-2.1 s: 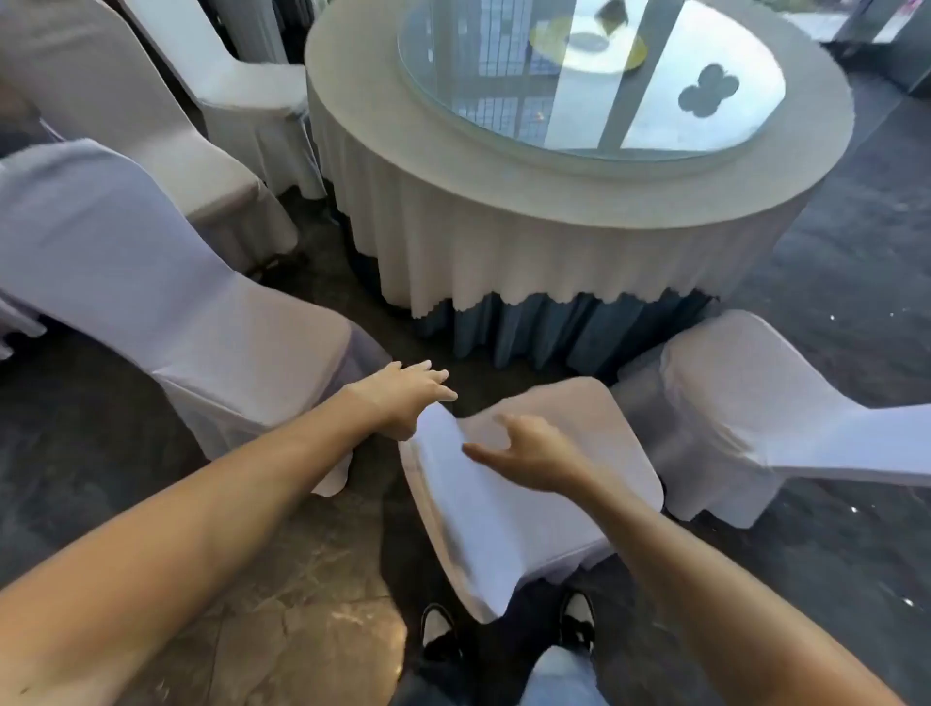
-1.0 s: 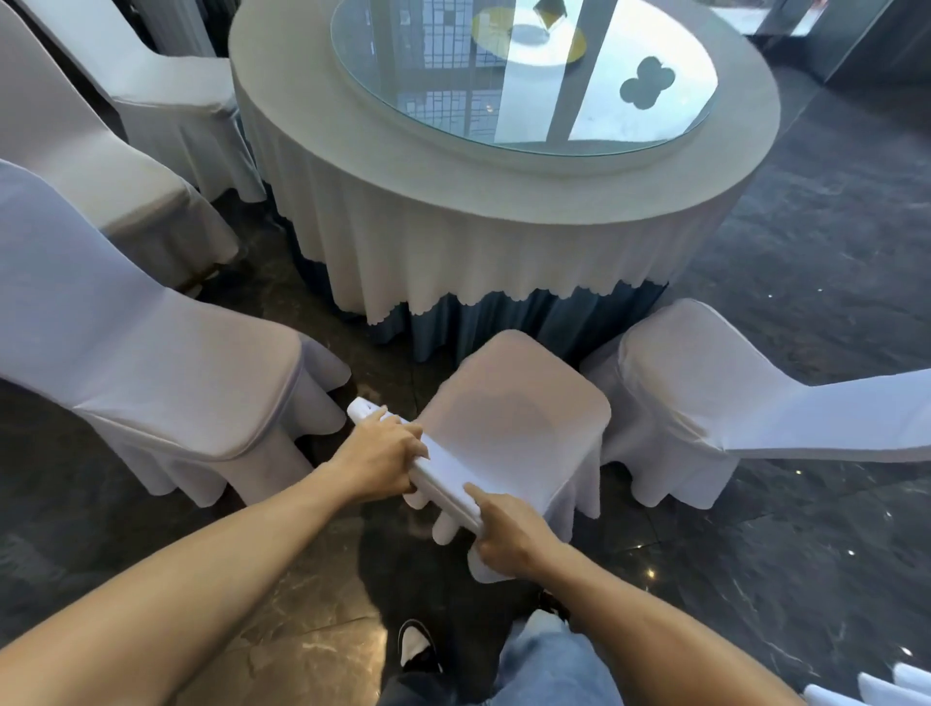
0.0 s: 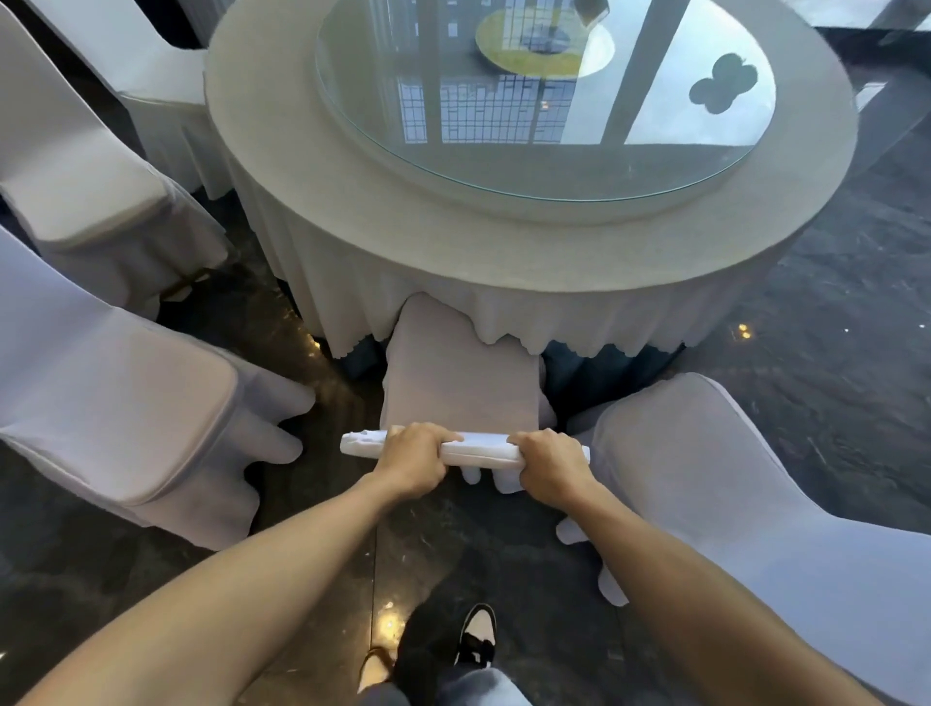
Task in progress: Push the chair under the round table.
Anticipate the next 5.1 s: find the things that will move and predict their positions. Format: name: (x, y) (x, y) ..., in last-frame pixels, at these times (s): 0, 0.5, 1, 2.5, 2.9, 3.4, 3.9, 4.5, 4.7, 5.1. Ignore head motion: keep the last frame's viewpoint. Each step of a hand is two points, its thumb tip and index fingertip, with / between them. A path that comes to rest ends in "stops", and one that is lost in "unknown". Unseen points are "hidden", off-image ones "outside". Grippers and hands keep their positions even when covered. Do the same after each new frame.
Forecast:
white covered chair: (742, 517) (742, 517) (742, 517) (691, 471) (657, 428) (642, 412) (642, 419) (623, 421) stops
left hand: (435, 455)/(461, 433) (490, 472)/(491, 457) (747, 539)/(732, 494) (924, 608)/outside (765, 485)/(766, 472) (736, 455)/(745, 454) (732, 481)/(736, 436) (418, 458)/(402, 397) (242, 464)/(218, 395) outside
right hand: (532, 466)/(512, 449) (565, 499)/(547, 451) (854, 556)/(836, 494) outside (875, 495)/(846, 485) (833, 466)/(799, 447) (825, 488)/(797, 458) (487, 412)/(476, 370) (331, 419)/(333, 381) (17, 396)/(2, 315)

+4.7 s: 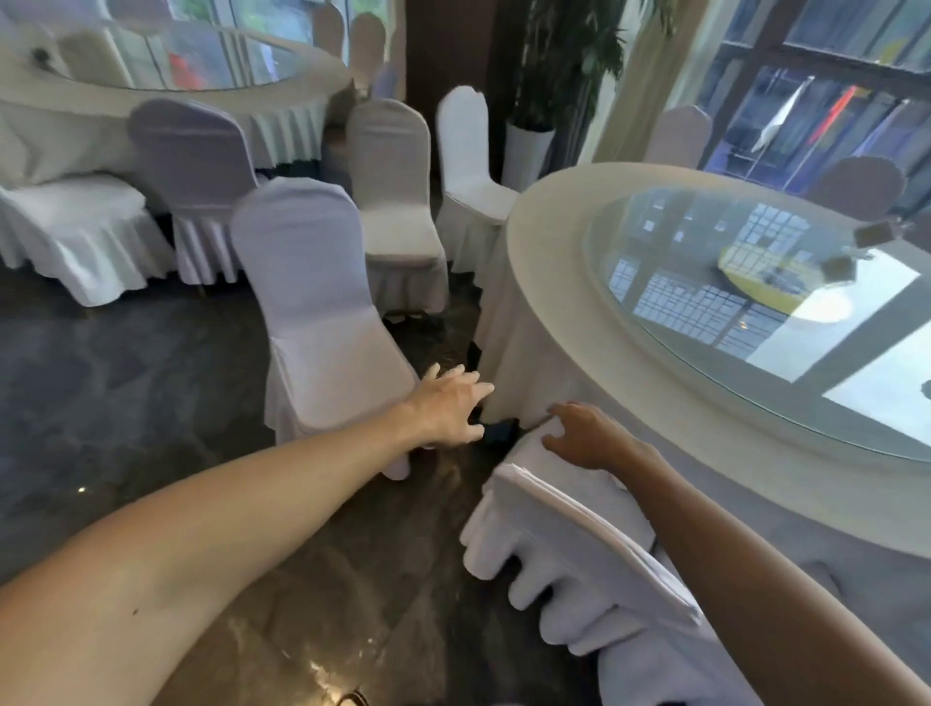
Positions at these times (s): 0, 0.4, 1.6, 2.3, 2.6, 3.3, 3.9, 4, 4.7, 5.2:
white covered chair: (323, 328) (323, 328) (323, 328) (327, 322) (331, 331) (400, 367) (435, 382) (440, 385) (433, 392) (448, 381)
left hand: (485, 425)/(491, 379) (354, 338)/(357, 291) (268, 180)/(296, 168) (274, 191)/(287, 194) (277, 202)/(281, 202) (315, 274)/(323, 278) (372, 316)/(399, 325) (378, 319)/(406, 328) (349, 350)/(385, 356) (397, 334)/(418, 342)
right hand: (544, 434)/(550, 414) (397, 322)/(415, 282) (273, 166)/(312, 169) (243, 198)/(277, 212) (243, 219)/(274, 219) (326, 327)/(341, 321) (395, 367)/(411, 364) (403, 369)/(420, 367) (407, 389)/(416, 386) (441, 376)/(447, 377)

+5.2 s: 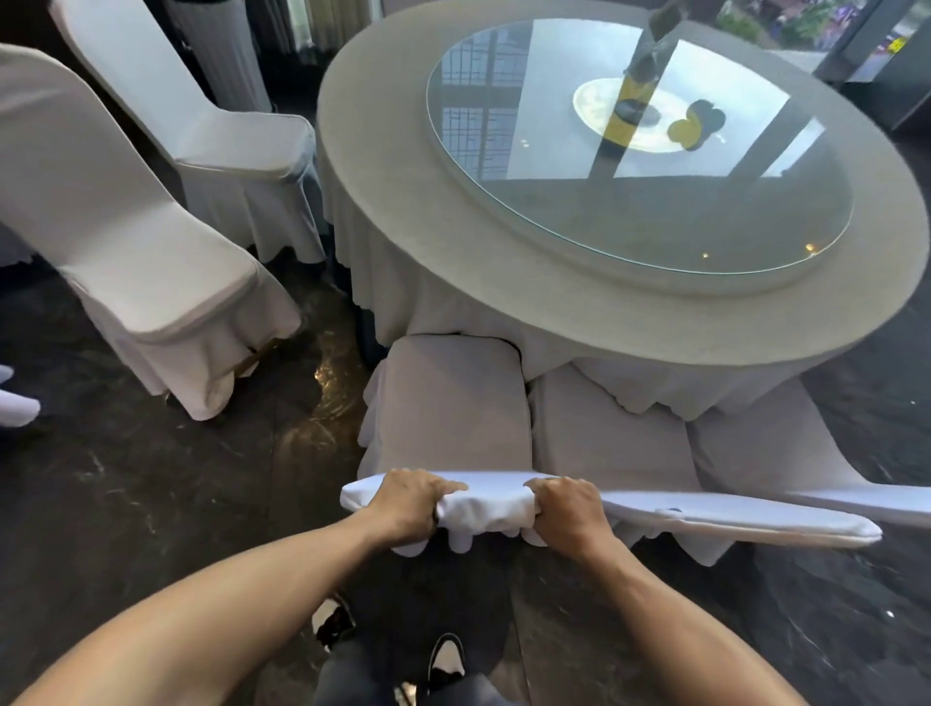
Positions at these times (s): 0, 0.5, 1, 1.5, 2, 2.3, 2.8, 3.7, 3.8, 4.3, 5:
white covered chair: (451, 451) (447, 445) (378, 364) stops
white covered chair: (145, 262) (145, 262) (145, 262) (145, 262) (145, 262) (145, 262) (145, 262) (155, 263) (161, 260) (195, 246) (278, 232)
left hand: (434, 510)/(465, 493) (399, 505)/(407, 492) (161, 356)/(170, 324) outside outside outside outside outside/(3, 74) outside/(3, 75) (3, 67)/(13, 70) (111, 77)/(122, 89)
right hand: (539, 520)/(535, 508) (519, 483)/(519, 479) (255, 338)/(265, 320) (62, 174)/(73, 156) outside outside outside/(3, 25) outside outside outside (97, 110)/(106, 107)

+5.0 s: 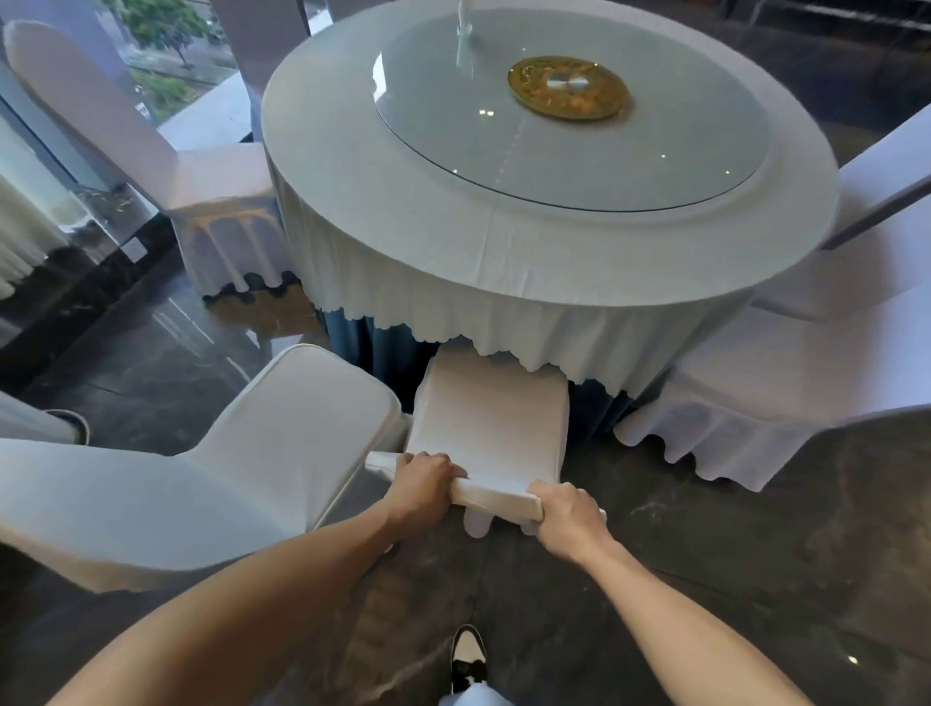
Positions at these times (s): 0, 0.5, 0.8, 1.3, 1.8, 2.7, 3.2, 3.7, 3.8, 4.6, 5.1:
white covered chair: (240, 473) (240, 473) (240, 473) (240, 473) (264, 438) (321, 352) (313, 365) (312, 365) (217, 198) stops
left hand: (444, 491)/(466, 485) (409, 472)/(432, 451) (302, 459)/(332, 428) (4, 527)/(76, 476) (23, 460)/(74, 463) (170, 327)/(200, 331) (162, 332)/(195, 335) (113, 300)/(144, 299) (99, 280)/(132, 273) (58, 74)/(69, 44) (35, 44)/(54, 15)
right hand: (539, 521)/(534, 508) (485, 499)/(485, 478) (368, 478)/(386, 460) (1, 555)/(108, 487) (128, 513)/(134, 478) (250, 365)/(244, 353) (248, 372)/(238, 363) (203, 314)/(230, 317) (181, 285)/(216, 286) (123, 77)/(143, 68) (65, 24)/outside

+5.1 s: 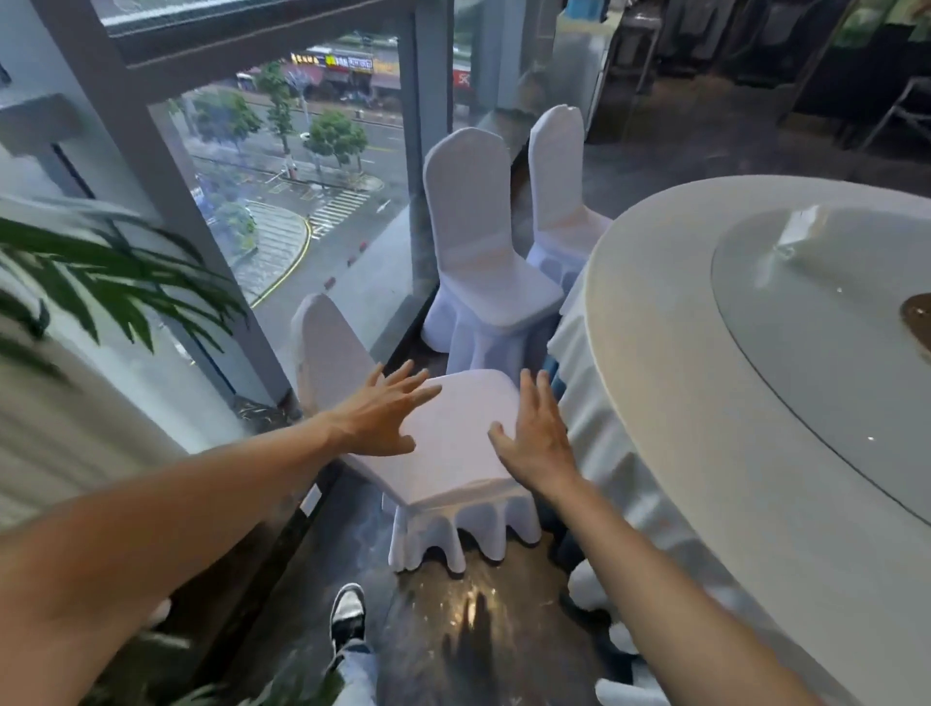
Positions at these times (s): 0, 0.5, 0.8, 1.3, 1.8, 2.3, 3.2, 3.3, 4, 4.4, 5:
white covered chair: (422, 444) (422, 444) (422, 439) (478, 426) (511, 403) (513, 424) (516, 411) (527, 531) stops
left hand: (410, 436)/(436, 378) (291, 365)/(332, 341) (296, 351)/(322, 349) (382, 310)/(395, 320) (449, 281)/(461, 296) (465, 285)/(482, 301) (491, 235)/(500, 243) (495, 215)/(508, 220) (472, 122)/(492, 128) (455, 134)/(477, 133) (458, 133)/(474, 135)
right hand: (486, 420)/(523, 369) (290, 390)/(339, 370) (304, 394)/(325, 371) (424, 383)/(423, 375) (475, 354)/(477, 348) (463, 361)/(467, 352) (475, 233)/(490, 241) (485, 225)/(501, 224) (464, 138)/(487, 148) (437, 118)/(459, 146) (428, 148)/(452, 161)

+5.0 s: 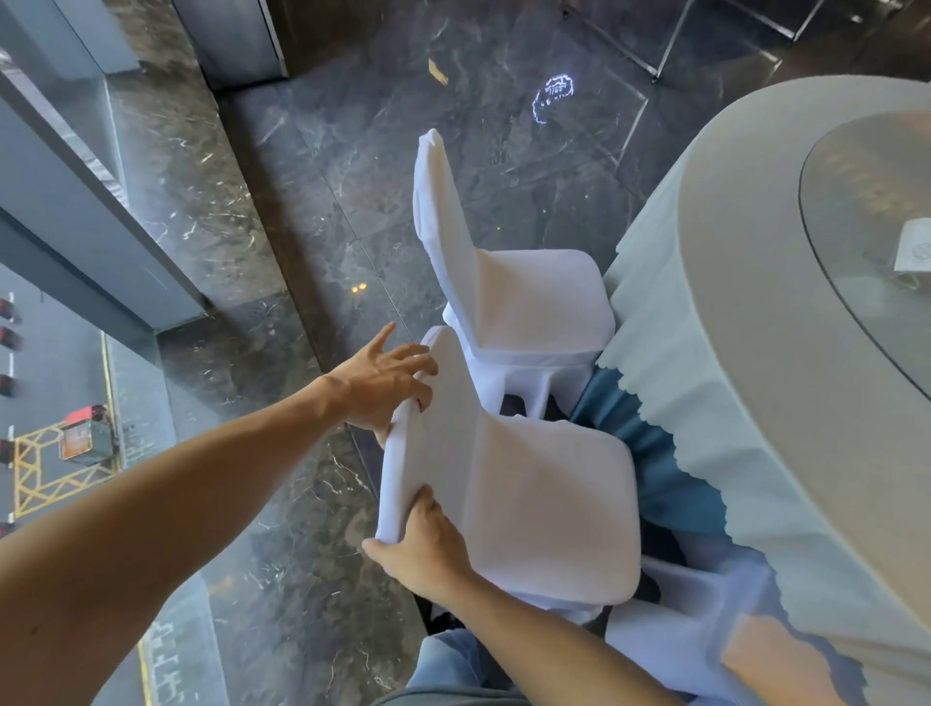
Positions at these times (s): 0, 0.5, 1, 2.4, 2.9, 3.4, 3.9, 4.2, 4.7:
white covered chair: (495, 488) (574, 475) (628, 499) (654, 532) (628, 490) stops
white covered chair: (502, 298) (502, 298) (502, 298) (502, 298) (502, 298) (502, 298) (499, 282) (517, 286) (558, 333)
left hand: (390, 430)/(428, 406) (546, 461)/(555, 422) (669, 494)/(697, 496) (658, 473)/(666, 465) (565, 269)/(593, 256) (454, 186)/(500, 179) (424, 196)/(440, 205) (460, 212)/(468, 219) (539, 292)/(549, 292)
right hand: (369, 540)/(424, 493) (557, 531)/(561, 510) (727, 614)/(732, 581) (710, 561)/(717, 550) (608, 327)/(637, 312) (508, 233)/(555, 213) (421, 244)/(443, 228) (467, 263)/(475, 254) (564, 331)/(572, 335)

